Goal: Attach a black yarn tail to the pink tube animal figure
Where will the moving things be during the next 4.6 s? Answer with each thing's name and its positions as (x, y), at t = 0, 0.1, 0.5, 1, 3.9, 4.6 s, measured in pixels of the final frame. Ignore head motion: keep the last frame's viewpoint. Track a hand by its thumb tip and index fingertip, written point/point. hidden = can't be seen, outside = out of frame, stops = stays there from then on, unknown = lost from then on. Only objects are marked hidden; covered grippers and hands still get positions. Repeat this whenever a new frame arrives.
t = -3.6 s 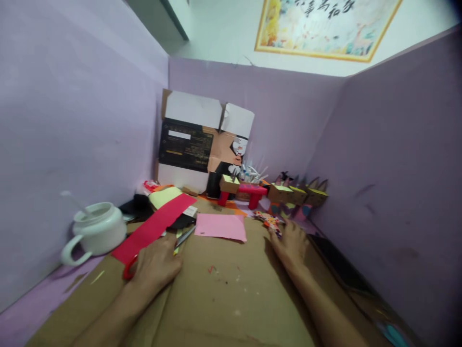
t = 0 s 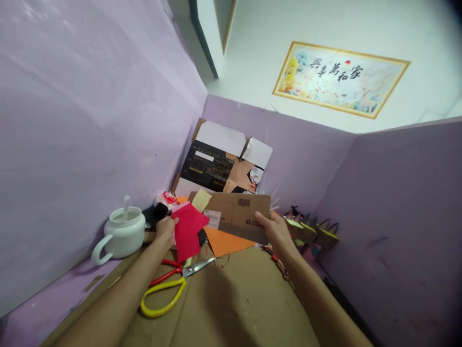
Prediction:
red paper strip: (188, 229) (188, 228) (183, 221) (186, 204) (200, 210) (185, 199)
pink paper sheet: (179, 206) (179, 204) (173, 197) (165, 188) (171, 192) (171, 192)
pale yellow paper: (201, 200) (201, 199) (203, 204) (199, 214) (212, 215) (203, 212)
long brown cardboard piece: (235, 214) (237, 209) (231, 167) (274, 193) (282, 325) outside
left hand: (174, 211)/(175, 212) (175, 210)/(176, 212) (172, 205)/(172, 207) (181, 184)/(176, 183) outside (204, 210)/(200, 205)
right hand: (254, 213)/(251, 214) (257, 207)/(254, 210) (254, 192)/(252, 193) (300, 226)/(294, 222) outside (277, 330)/(266, 307)

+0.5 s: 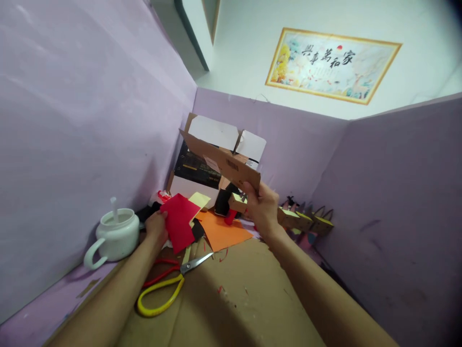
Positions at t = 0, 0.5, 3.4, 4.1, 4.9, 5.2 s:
red paper strip: (179, 220) (182, 202) (194, 207) (179, 198) (186, 204) (186, 204)
pink paper sheet: (168, 196) (159, 188) (165, 192) stops
pale yellow paper: (199, 201) (195, 211) (208, 211) (199, 210) stops
long brown cardboard piece: (222, 162) (267, 185) (280, 313) (278, 338) stops
narrower cardboard tube: hidden hidden (150, 237) (150, 237) (150, 237) (168, 235)
left hand: (167, 205)/(168, 206) (175, 182)/(170, 182) outside (200, 207)/(196, 202) (173, 200)/(172, 199) (154, 238)/(158, 237)
right hand: (247, 185)/(245, 187) (294, 216)/(289, 213) outside (274, 319)/(262, 298) (204, 209)/(203, 202) (207, 212)/(208, 210)

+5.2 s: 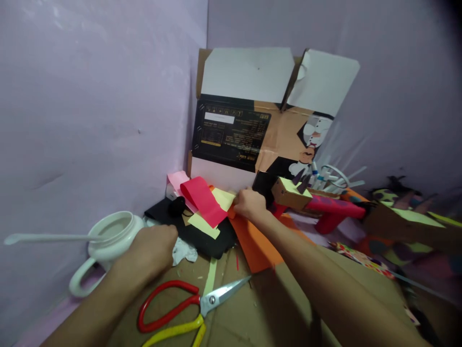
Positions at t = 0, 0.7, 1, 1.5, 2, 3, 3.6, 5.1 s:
narrower cardboard tube: (180, 249) (261, 272) outside outside outside outside outside outside
wider cardboard tube: hidden (364, 346) outside outside outside outside outside outside
left hand: (163, 252)/(172, 246) (283, 310)/(267, 259) outside/(395, 337) outside outside outside outside outside
right hand: (238, 205)/(239, 201) outside/(351, 344) outside/(359, 340) outside outside outside outside outside

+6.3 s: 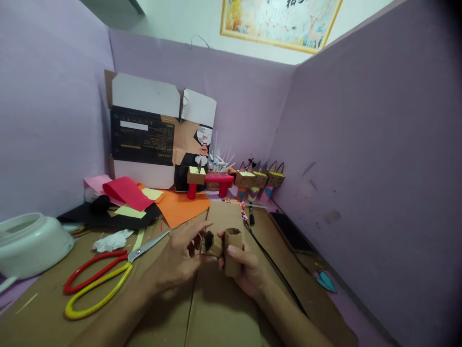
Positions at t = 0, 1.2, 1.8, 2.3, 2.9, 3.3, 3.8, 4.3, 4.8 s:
narrower cardboard tube: (212, 244) (207, 244) (217, 244) (205, 234) (208, 243) (215, 247) (220, 258) (226, 262) (225, 255)
wider cardboard tube: (232, 252) (218, 255) (226, 256) (219, 258) (219, 259) (225, 260) (226, 243) (226, 247) (237, 237)
left hand: (212, 255)/(214, 226) (211, 250)/(209, 225) (218, 252)/(223, 231) (211, 239)/(211, 220) (213, 251)/(217, 229) (217, 255)/(225, 233) (226, 274)/(225, 236) (232, 282)/(229, 257) (228, 272)/(223, 253)
right hand: (228, 249)/(219, 237) (200, 275)/(204, 248) (206, 262)/(211, 230) (203, 281)/(207, 256) (200, 277)/(200, 250) (219, 274)/(216, 229) (228, 252)/(228, 248) (227, 252)/(232, 244) (244, 239)/(244, 231)

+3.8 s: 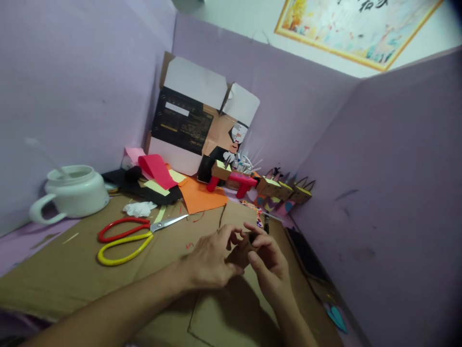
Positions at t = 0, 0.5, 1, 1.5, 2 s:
wider cardboard tube: (249, 243) (246, 246) (260, 240) (262, 244) (259, 247)
left hand: (241, 272)/(245, 236) (242, 281)/(242, 256) (243, 271)/(239, 251) (243, 259)/(246, 248) (239, 265)/(240, 250)
right hand: (250, 252)/(251, 248) (247, 252)/(254, 245) (269, 245)/(268, 237) (264, 249)/(257, 247) (255, 253)/(250, 250)

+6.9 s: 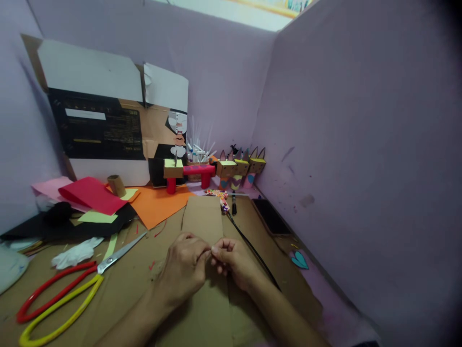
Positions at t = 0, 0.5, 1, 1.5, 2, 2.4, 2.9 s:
long brown cardboard piece: (204, 275) (204, 275) (204, 275) (204, 275) (204, 275) (193, 263) (192, 247)
left hand: (206, 248)/(209, 261) (198, 243)/(200, 250) (204, 249)/(211, 254) (198, 250)/(198, 260) (163, 224)/(161, 238) (183, 232)/(180, 232) (184, 219)/(185, 228)
right hand: (209, 247)/(216, 255) (212, 240)/(218, 248) (209, 243)/(215, 240) (205, 250)/(212, 246) (226, 228)/(227, 229) (216, 241)/(223, 230) (209, 259)/(199, 248)

